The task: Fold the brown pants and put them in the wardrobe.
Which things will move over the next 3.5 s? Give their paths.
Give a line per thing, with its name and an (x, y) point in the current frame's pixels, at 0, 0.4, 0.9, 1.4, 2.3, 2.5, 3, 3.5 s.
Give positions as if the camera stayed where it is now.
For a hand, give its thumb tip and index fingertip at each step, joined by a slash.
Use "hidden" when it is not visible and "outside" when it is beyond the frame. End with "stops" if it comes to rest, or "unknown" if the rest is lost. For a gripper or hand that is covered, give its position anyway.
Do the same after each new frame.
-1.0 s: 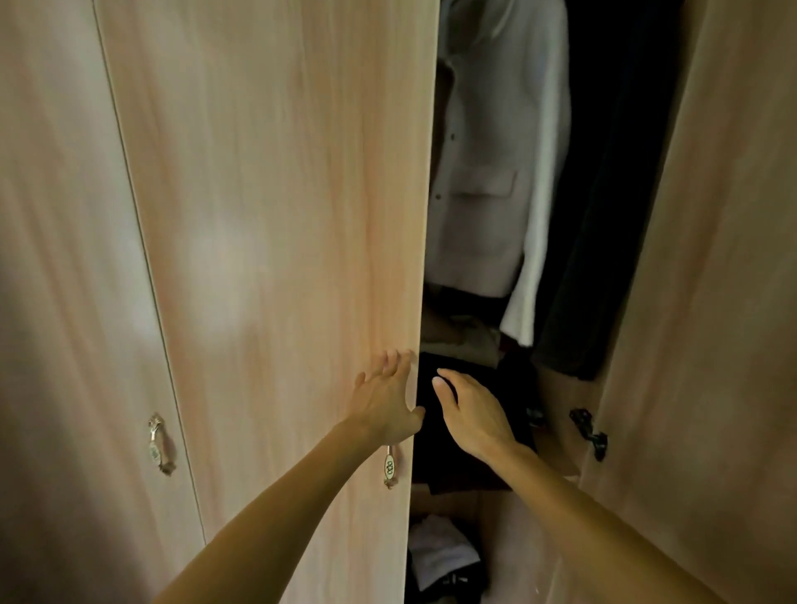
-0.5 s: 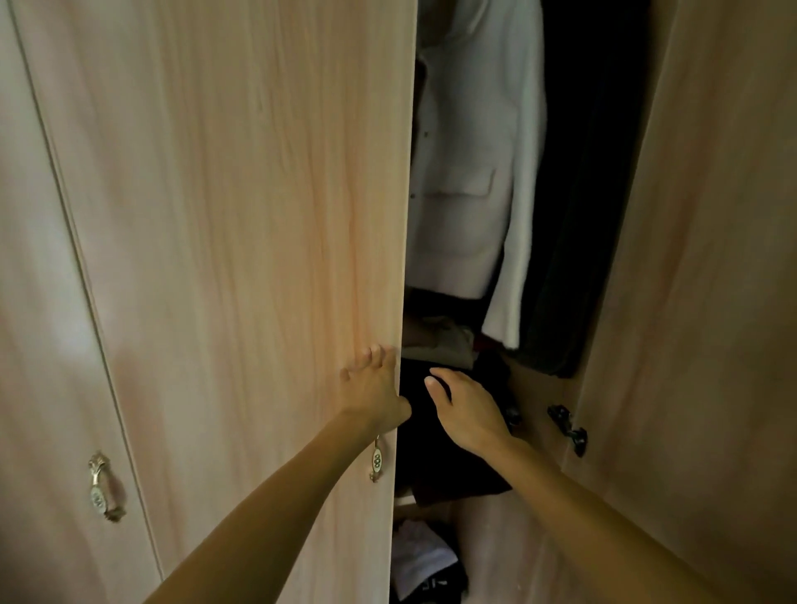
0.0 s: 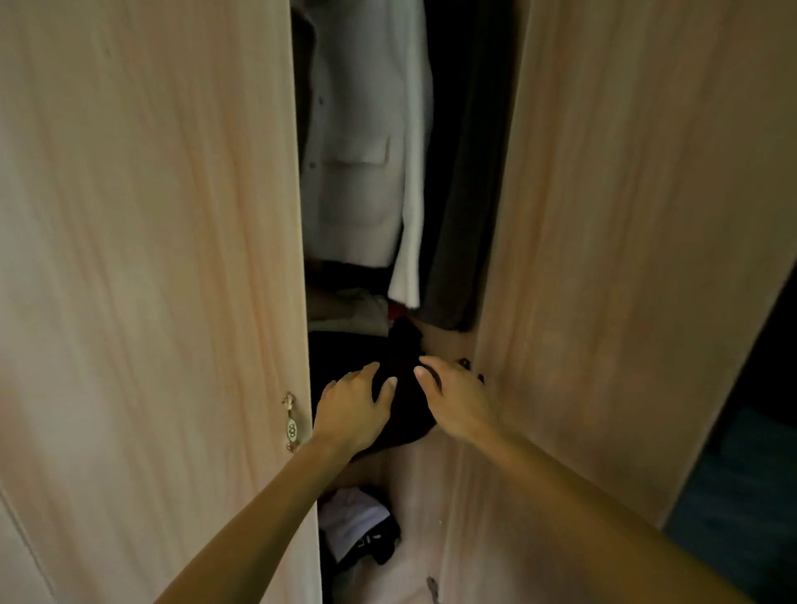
light wooden wardrobe door with metal handle: (616, 286) (616, 286) (616, 286) (616, 273) (462, 296) (434, 280) (413, 280) (410, 274)
left hand: (392, 375)/(376, 356) (522, 422)/(488, 400) (771, 451)/(698, 415) (730, 408)/(671, 396) (425, 420)/(390, 408) (372, 396)/(347, 382) (322, 370)/(306, 360) (311, 358)/(293, 347)
right hand: (418, 366)/(419, 354) (555, 417)/(537, 404) (781, 483)/(732, 462) (727, 408)/(715, 417) (444, 443)/(447, 381) (378, 423)/(386, 364) (333, 400)/(340, 347) (307, 362)/(323, 327)

